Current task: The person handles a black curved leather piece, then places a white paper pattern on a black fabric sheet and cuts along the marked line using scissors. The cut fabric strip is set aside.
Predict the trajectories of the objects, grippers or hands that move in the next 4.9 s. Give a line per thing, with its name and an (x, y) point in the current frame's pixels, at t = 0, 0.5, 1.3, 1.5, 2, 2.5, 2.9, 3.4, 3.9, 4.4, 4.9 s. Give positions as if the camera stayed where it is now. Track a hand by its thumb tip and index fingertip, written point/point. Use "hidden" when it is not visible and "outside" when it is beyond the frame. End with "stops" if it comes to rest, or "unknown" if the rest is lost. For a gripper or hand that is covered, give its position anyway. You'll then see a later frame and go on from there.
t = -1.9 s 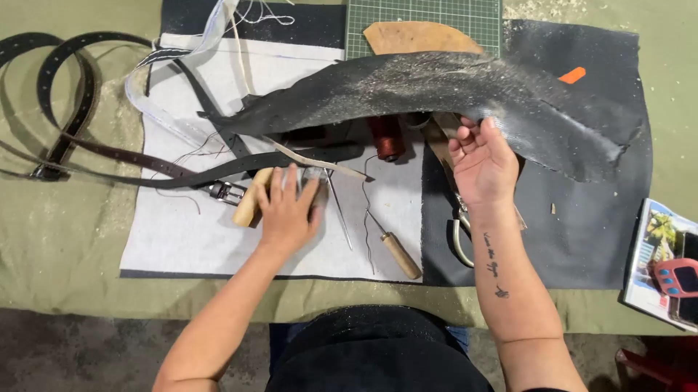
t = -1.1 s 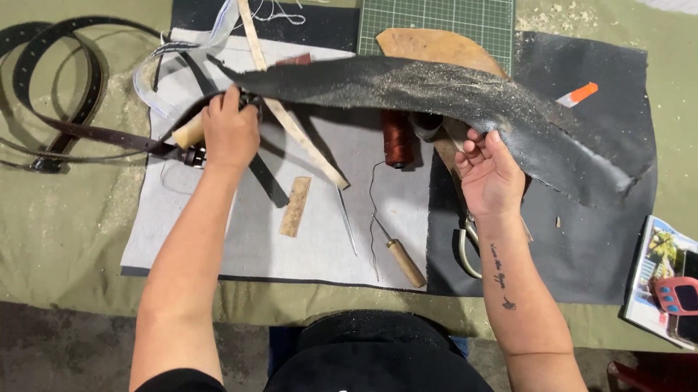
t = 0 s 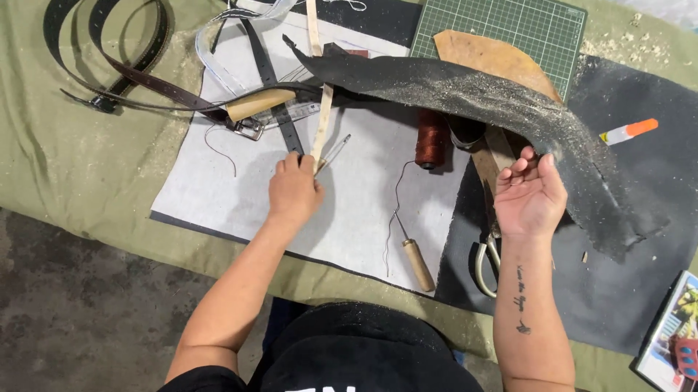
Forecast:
black curved leather piece: (485, 98) (478, 102) (476, 113) (470, 116) (326, 137) (301, 152) (319, 169) (309, 169) (302, 168) (310, 168) (312, 174)
wooden-handled awl: (418, 265) (418, 265) (418, 265) (418, 265) (461, 243) (506, 220) (543, 200) (491, 215) stops
short flat tan strip: (296, 190) (270, 192) (151, 131) (154, 139) stops
thin silver marking pen: (333, 154) (303, 150) hidden hidden hidden hidden hidden hidden hidden hidden hidden
long narrow cream strip: (326, 98) (320, 100) (265, 84) (290, 87) stops
left hand: (313, 187)/(308, 168) (280, 172)/(284, 164) (158, 136)/(124, 106) (261, 158)/(245, 117) (243, 139)/(251, 117) (196, 168)/(208, 135) (259, 185)/(263, 170) (283, 238)/(290, 190) (312, 218)/(295, 175) (311, 221)/(288, 180) (152, 186)/(111, 166)
right hand: (551, 157)/(533, 151) (534, 165)/(528, 165) (522, 179)/(520, 176) (489, 171)/(483, 171) (369, 256)/(366, 240) (446, 253)/(441, 231) (538, 196)/(541, 178) (399, 221)/(419, 185) (354, 243)/(376, 197) stops

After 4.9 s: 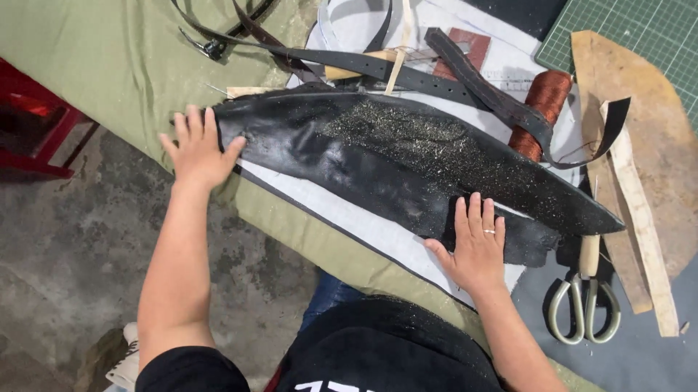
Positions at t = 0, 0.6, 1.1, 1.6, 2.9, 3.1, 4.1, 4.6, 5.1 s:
black curved leather piece: (398, 161) (376, 149) (381, 155) (382, 154) (380, 159) (413, 140) (374, 208) (380, 204) (380, 200)
left hand: (242, 139)/(209, 111) (399, 224)/(409, 192) (400, 225)/(397, 189) (384, 220)/(399, 206) (378, 134)/(387, 98) (373, 114)/(374, 110) (382, 213)/(368, 168) (386, 212)/(372, 168) (394, 229)/(400, 191)
right hand: (424, 240)/(460, 202) (384, 258)/(410, 205) (428, 255)/(472, 215) (496, 262)/(543, 240) (568, 232)/(643, 204) (625, 261)/(646, 260) (522, 282)/(532, 263) (394, 226)/(421, 180) (394, 225)/(421, 182)

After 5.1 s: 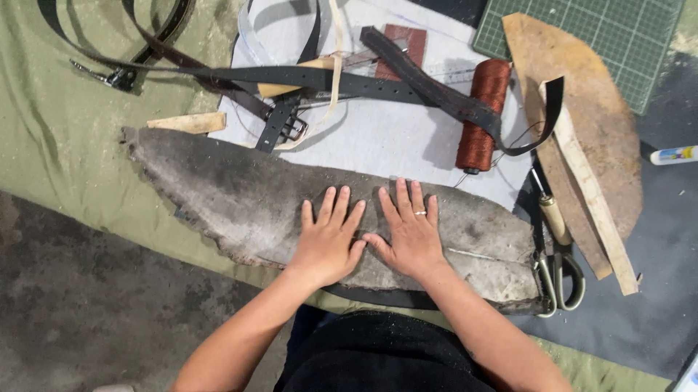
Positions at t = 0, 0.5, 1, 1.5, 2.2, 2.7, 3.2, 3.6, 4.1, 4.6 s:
black curved leather piece: (344, 212) (336, 222) (328, 220) (322, 209) (386, 92) (372, 10) (330, 15) (334, 1) (334, 1) outside
left hand: (363, 245)/(362, 204) (343, 250)/(332, 201) (343, 274)/(336, 210) (283, 237)/(309, 234) (274, 166)/(260, 143) (263, 183)/(224, 160) (257, 190)/(215, 158) (256, 185)/(213, 156) (424, 125)/(413, 71) outside
right hand: (362, 240)/(381, 190) (398, 231)/(423, 190) (492, 212)/(527, 189) (540, 231)/(559, 209) (555, 179)/(569, 152) outside (490, 95)/(514, 55) (571, 221)/(605, 201) (592, 221)/(634, 206) (527, 212)/(546, 189)

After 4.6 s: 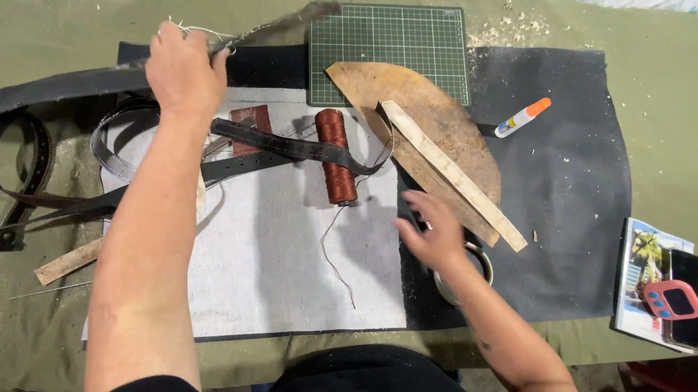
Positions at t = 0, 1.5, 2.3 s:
black curved leather piece: (136, 74) (249, 108) (249, 108)
white sheet with black backing: (251, 207) (237, 215) (261, 234)
rust-red thread spool: (336, 156) hidden (313, 170)
short dark leather strap: (300, 148) (296, 136) (291, 125)
left hand: (225, 51)/(199, 50) (329, 167)/(297, 127) (337, 161)/(305, 137)
right hand: (396, 221)/(404, 196) (316, 233)/(304, 208) (368, 252)/(366, 224)

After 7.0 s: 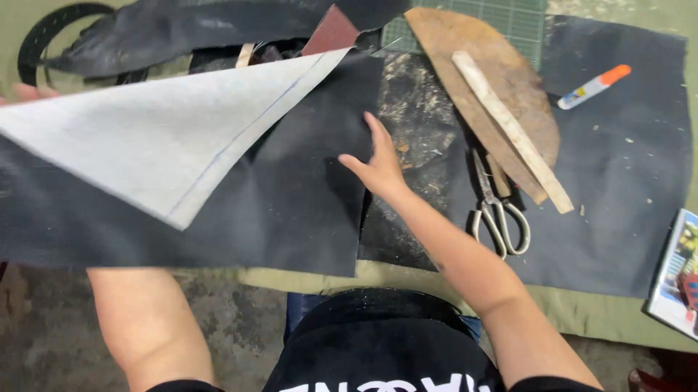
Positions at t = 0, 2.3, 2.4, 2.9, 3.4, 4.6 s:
white sheet with black backing: (185, 152) (393, 70) (398, 88) (394, 123) (374, 133) (379, 134)
left hand: outside (181, 12)/outside (212, 56)/(209, 35) (276, 174)/(263, 153) (243, 191)/(224, 162) (389, 249)/(388, 212)
right hand: (339, 157)/(367, 112) outside/(660, 10) (638, 37)/(628, 48) (580, 132)/(534, 140) (504, 209)/(508, 201) (470, 289)/(509, 258)

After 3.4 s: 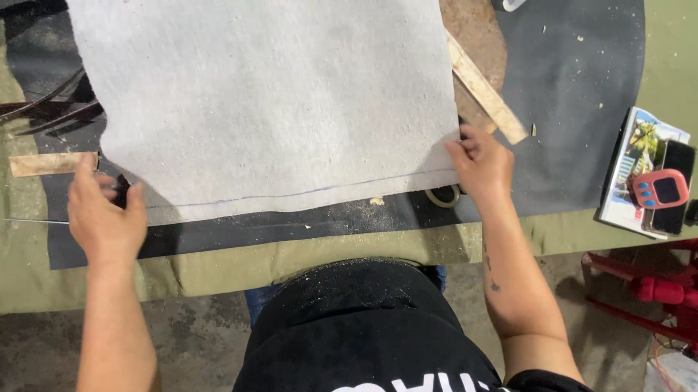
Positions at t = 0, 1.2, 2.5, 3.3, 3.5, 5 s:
left hand: (135, 187)/(91, 158) (333, 213)/(324, 172) (242, 350)/(239, 322) (324, 236)/(305, 193) (311, 239)/(290, 197) (266, 259)/(231, 214)
right hand: (450, 143)/(454, 133) (426, 236)/(462, 194) (457, 307)/(461, 282) (314, 247)/(316, 188) (367, 232)/(382, 173) (332, 242)/(342, 182)

